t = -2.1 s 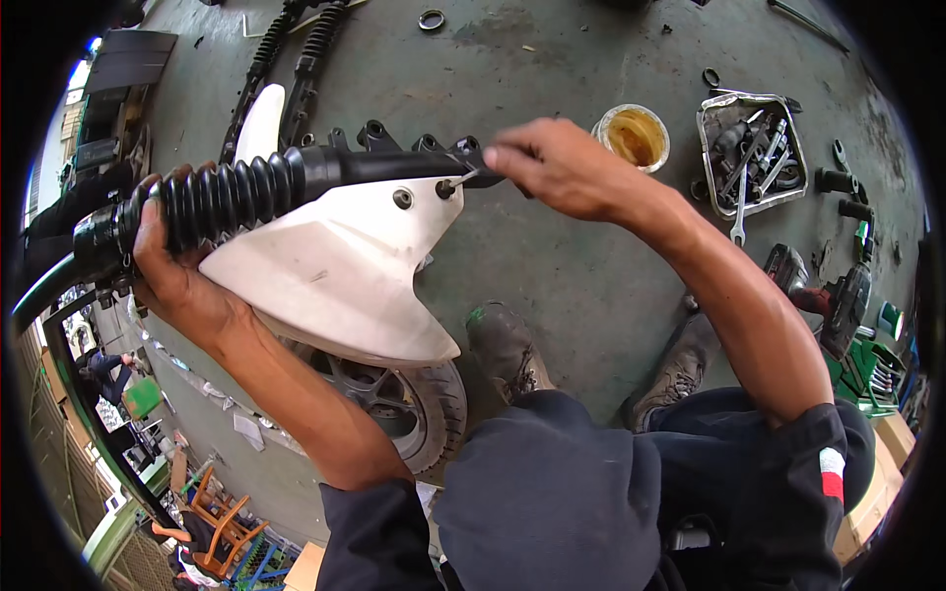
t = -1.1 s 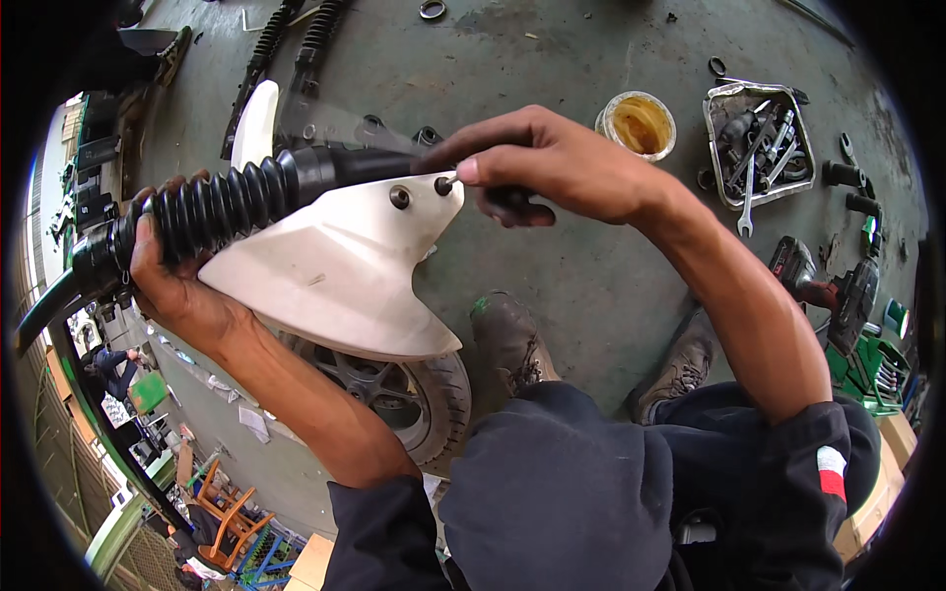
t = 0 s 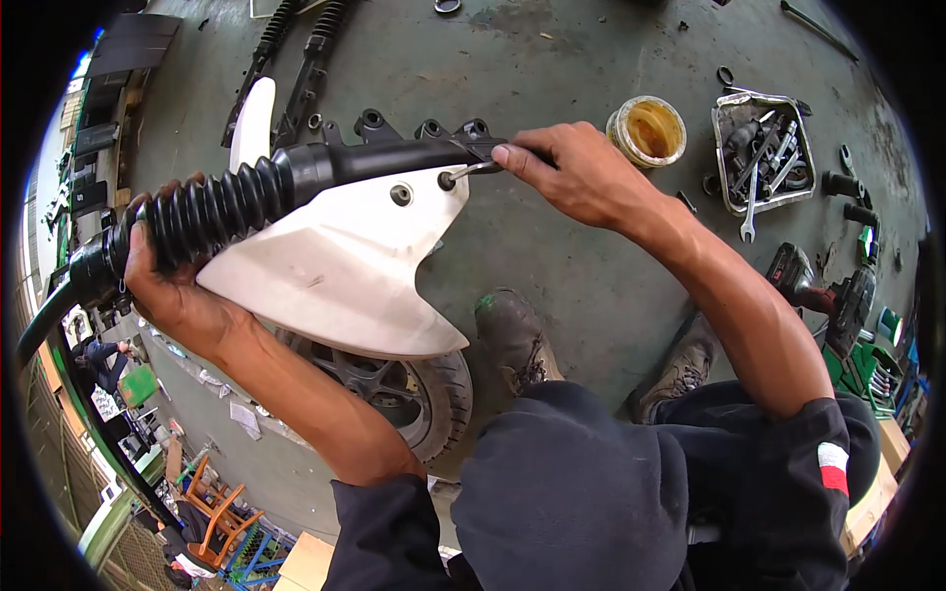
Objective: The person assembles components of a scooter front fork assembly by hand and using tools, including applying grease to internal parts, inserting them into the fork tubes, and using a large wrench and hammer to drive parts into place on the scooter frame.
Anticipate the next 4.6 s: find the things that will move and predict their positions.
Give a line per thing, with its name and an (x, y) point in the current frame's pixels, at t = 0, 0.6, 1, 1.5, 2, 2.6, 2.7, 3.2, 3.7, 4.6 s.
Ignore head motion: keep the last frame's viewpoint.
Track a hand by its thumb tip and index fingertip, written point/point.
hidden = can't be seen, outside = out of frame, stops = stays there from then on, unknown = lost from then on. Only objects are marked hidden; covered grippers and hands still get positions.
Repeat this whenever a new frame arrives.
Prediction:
black scooter fork assembly with white fender: (300, 232) (306, 227) (303, 213) (314, 223) (333, 210) (319, 255) (324, 267) (319, 254) (327, 245) (320, 253)
silver L-shaped hex key: (488, 164) (495, 132) (437, 257) (526, 168) (517, 243) (387, 180) (464, 121) (495, 152) (498, 171) (472, 187)
left hand: (137, 237)/(152, 193) (143, 210)/(161, 165) (140, 200)/(158, 159) (143, 208)/(164, 155) (143, 218)/(171, 160) (143, 271)/(156, 207) (139, 299)/(149, 223) (145, 285)/(152, 221) (152, 278)/(159, 219) (155, 312)/(153, 255)
right hand: (511, 160)/(524, 169) (509, 140)/(490, 127) (480, 255)/(472, 244) (519, 170)/(517, 155) (500, 192)/(520, 231) (455, 234)/(497, 192) (448, 155)/(494, 199) (494, 204)/(494, 134) (491, 188)/(515, 159) (463, 193)/(484, 189)

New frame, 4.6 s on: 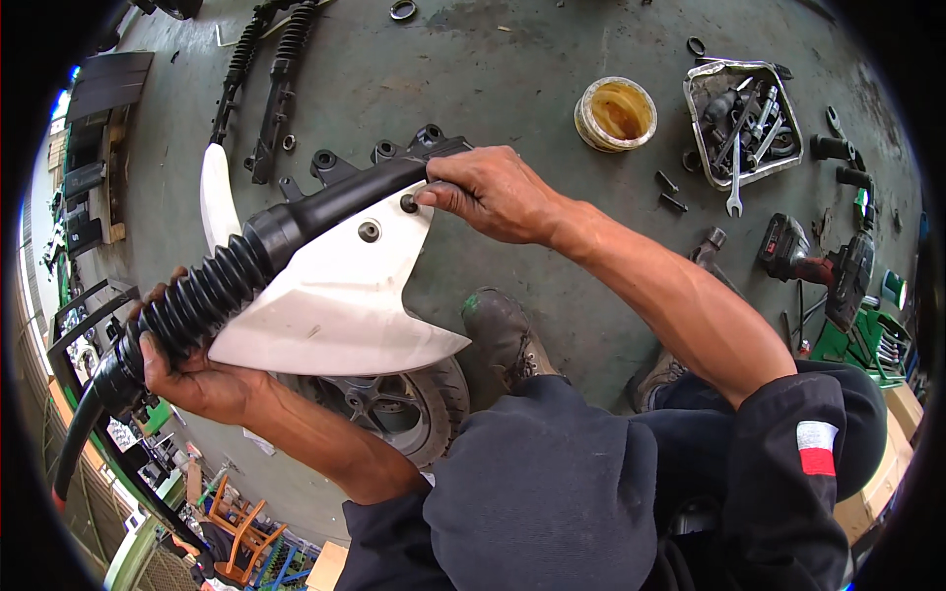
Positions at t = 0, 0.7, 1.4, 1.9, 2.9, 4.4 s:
black scooter fork assembly with white fender: (293, 276) (299, 294) (303, 300) (309, 258) (324, 178) (319, 165)
silver L-shaped hex key: (429, 195) (429, 205) (459, 257) (599, 175) (741, 106) (741, 106)
left hand: (149, 350)/(142, 298) (150, 373)/(147, 317) (154, 379)/(149, 322) (163, 306)/(165, 278) (249, 108)/(240, 105) (584, 229)/(462, 165)
right hand: (419, 202)/(444, 193) (410, 190)/(417, 235) (428, 183)/(459, 247) (507, 159)/(541, 176) (687, 174)/(693, 155) (573, 115)/outside

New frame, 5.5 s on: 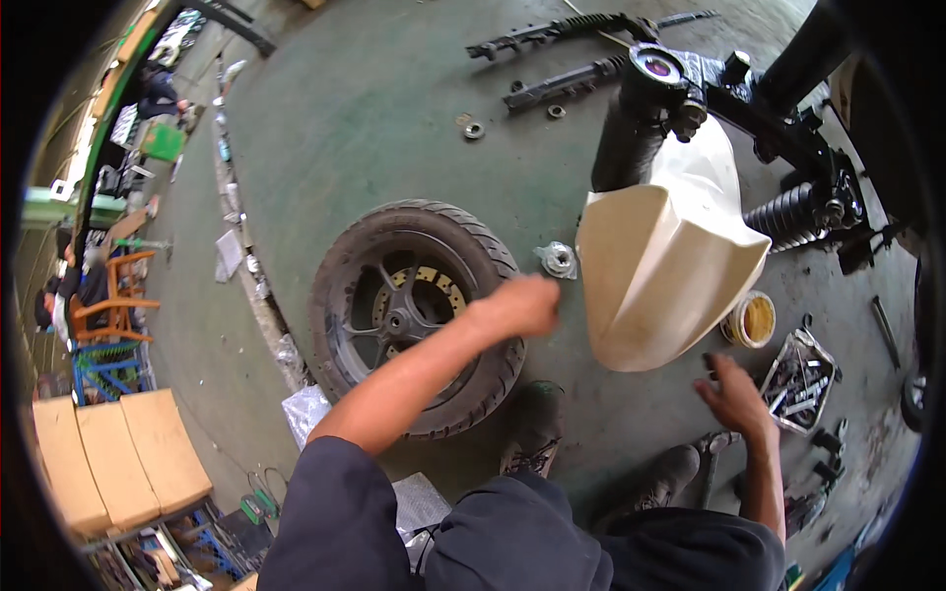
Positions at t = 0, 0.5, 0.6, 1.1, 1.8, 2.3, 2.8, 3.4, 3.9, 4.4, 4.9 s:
clear plastic parts bag: (557, 260) (542, 286) (537, 300) (698, 393) (723, 419) (737, 425) (720, 430) (723, 449) (730, 438) (719, 429) (718, 429)
left hand: (546, 315)/(540, 308) (540, 305)/(554, 274) (527, 321)/(539, 282) (671, 417)/(691, 368) (700, 441)/(722, 403) (714, 437)/(729, 397) (696, 443)/(726, 406) (695, 452)/(721, 426) (694, 441)/(719, 418) (692, 443)/(719, 406) (701, 444)/(723, 407)
right hand: (700, 386)/(709, 358) (664, 475)/(666, 466) (662, 462)/(657, 459) (709, 414)/(716, 398) (720, 443)/(729, 432) (718, 463)/(741, 453) (722, 445)/(739, 441) (736, 459)/(743, 439) (737, 461)/(753, 449) (714, 460)/(731, 442) (723, 455)/(741, 438)

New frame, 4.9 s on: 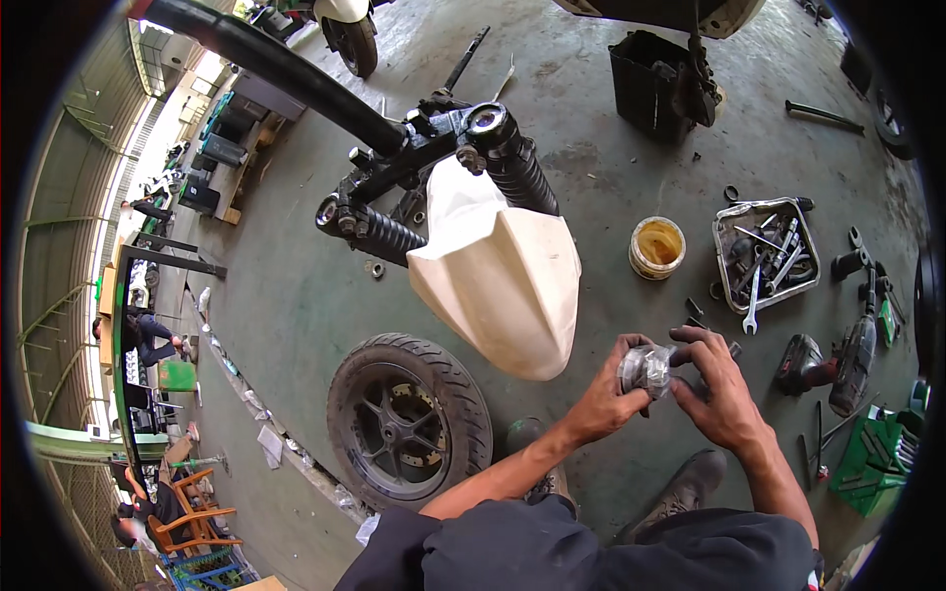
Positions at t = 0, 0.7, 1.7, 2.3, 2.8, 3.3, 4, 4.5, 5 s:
left hand: (651, 392)/(652, 346) (626, 381)/(631, 334) (633, 385)/(640, 335) (646, 385)/(644, 327) (642, 382)/(640, 327) (625, 375)/(626, 324) (626, 374)/(625, 324) (628, 383)/(632, 330) (634, 385)/(633, 326)
right hand: (678, 387)/(684, 359) (674, 380)/(685, 352) (677, 373)/(676, 352) (692, 364)/(662, 357) (674, 361)/(654, 350) (744, 338)/(742, 332) (705, 386)/(686, 364) (705, 388)/(693, 363) (685, 402)/(663, 372)

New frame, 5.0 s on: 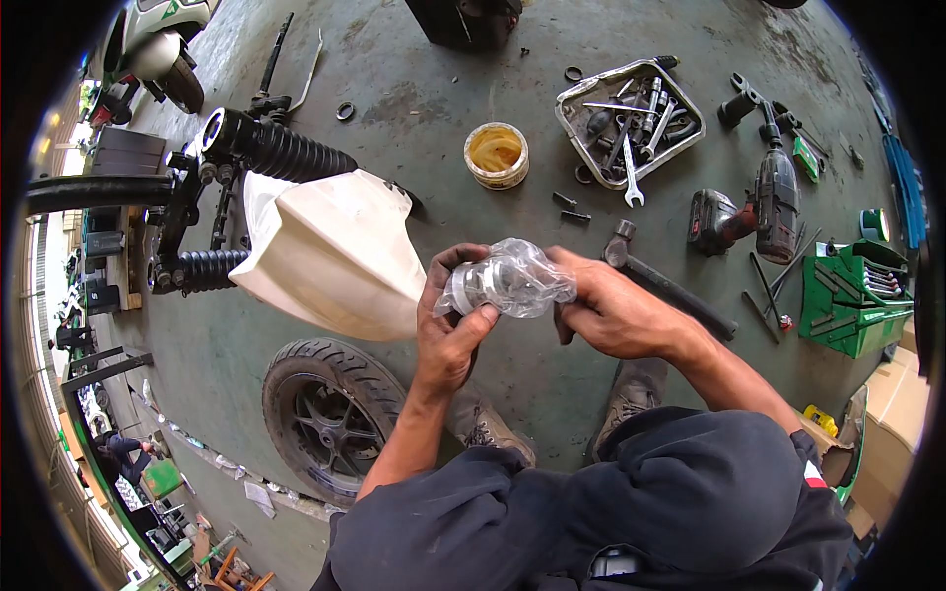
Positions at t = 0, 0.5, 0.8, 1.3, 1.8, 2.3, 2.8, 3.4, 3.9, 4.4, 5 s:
clear plastic parts bag: (507, 279) (505, 231) (502, 229) (462, 133) (465, 325) (489, 356) (500, 373) (504, 357) (500, 350) stops
wide white bearing ring: hidden (543, 227) (565, 229) (563, 182) (623, 141) (597, 145) (597, 145) (560, 142) (203, 170) hidden hidden
small steel collar nut: hidden (571, 282) (565, 277) (578, 231) (631, 133) (635, 122) hidden hidden hidden hidden hidden
left hand: (493, 311)/(472, 247) (544, 281)/(523, 190) (533, 233)/(540, 208) (441, 93)/(432, 73) (443, 300)/(429, 298) (460, 329)/(452, 313) (480, 339)/(472, 330) (505, 326)/(488, 267) (269, 215)/(156, 105) unknown
right hand: (568, 307)/(527, 284) (600, 262)/(560, 249) (607, 216)/(556, 233) (610, 184)/(570, 180) (616, 133)/(613, 138) (625, 134)/(629, 127) (631, 138)/(628, 120) (567, 141)/(577, 133) (336, 219)/(382, 191) (459, 223)/(462, 211) unknown

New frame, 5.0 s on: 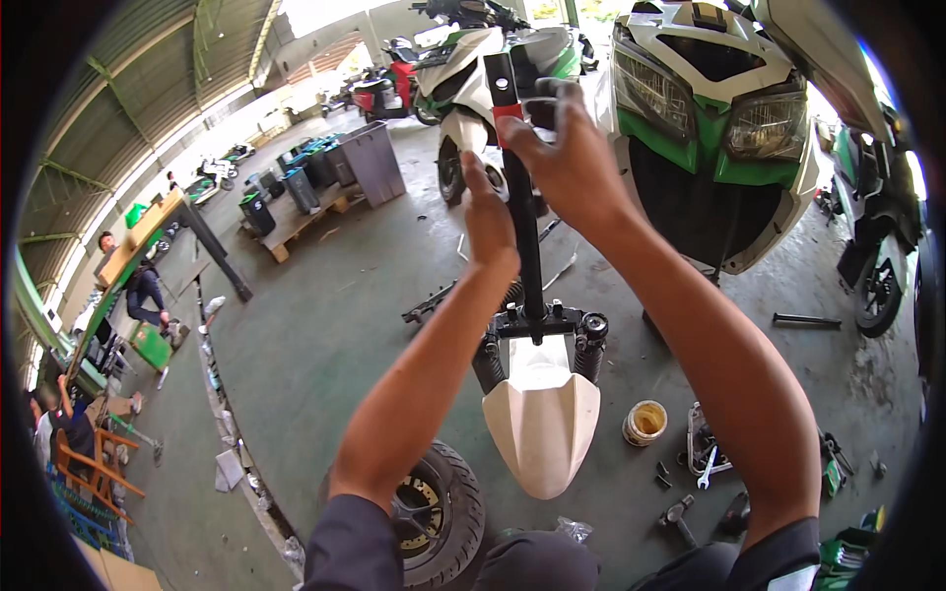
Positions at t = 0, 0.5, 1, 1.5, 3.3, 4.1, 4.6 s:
black scooter fork assembly with white fender: (540, 377) (557, 372) (552, 373) (546, 377) hidden (625, 385) (625, 385)
wide white bearing ring: hidden hidden hidden (513, 197) hidden (592, 314) (592, 314)
red protective sleeve: (507, 118) (513, 127) (516, 131) hidden (751, 559) (738, 545) hidden
left hand: (471, 150)/(498, 158) (485, 163)/(538, 178) (478, 165)/(532, 187) (474, 167)/(522, 186) unknown
right hand: (507, 126)/(536, 113) (481, 115)/(495, 124) (518, 143)/(520, 145) outside (746, 568)/(749, 568) (682, 546)/(689, 540) (722, 443)/(724, 432)

